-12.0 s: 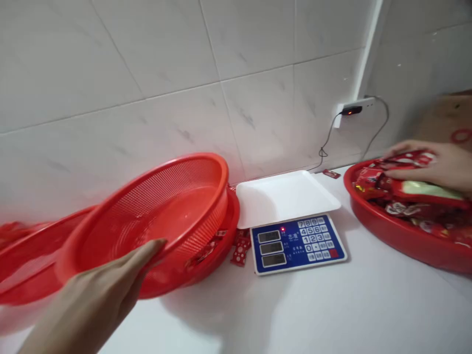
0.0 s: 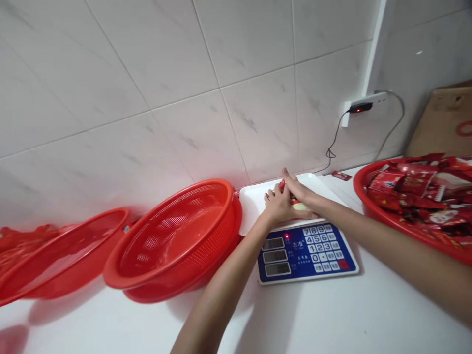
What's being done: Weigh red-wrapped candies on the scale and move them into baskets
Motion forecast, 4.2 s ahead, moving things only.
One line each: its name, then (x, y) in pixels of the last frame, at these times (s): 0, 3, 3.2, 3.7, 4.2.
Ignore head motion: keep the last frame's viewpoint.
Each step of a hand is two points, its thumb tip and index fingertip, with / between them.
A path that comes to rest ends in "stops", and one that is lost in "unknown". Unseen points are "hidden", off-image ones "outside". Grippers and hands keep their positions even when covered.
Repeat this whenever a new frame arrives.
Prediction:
red candies with a yellow packet: (293, 201) (177, 253) stops
bunch of small red-wrapped candies: hidden hidden (299, 178) (282, 198) (282, 206)
left hand: (316, 217)/(289, 182) (268, 183)/(272, 185) (267, 184)/(270, 185) (262, 189)/(264, 190) (261, 189)/(263, 188)

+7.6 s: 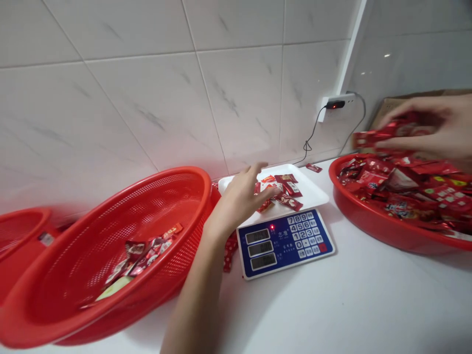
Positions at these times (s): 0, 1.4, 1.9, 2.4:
left hand: (276, 188)/(269, 168) (243, 170)/(256, 161) (251, 179)/(259, 163) (244, 176)/(253, 163)
right hand: (370, 135)/(376, 132) (337, 168)/(322, 159) (360, 196)/(355, 189) unknown

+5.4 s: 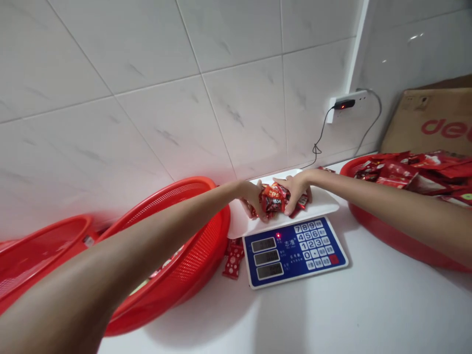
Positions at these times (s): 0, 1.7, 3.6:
bunch of small red-wrapped candies: (276, 199) (197, 214) (184, 232)
left hand: (268, 232)/(272, 202) (188, 226)/(190, 216) unknown
right hand: (284, 223)/(272, 181) (196, 209)/(180, 199) (422, 228)/(400, 192)

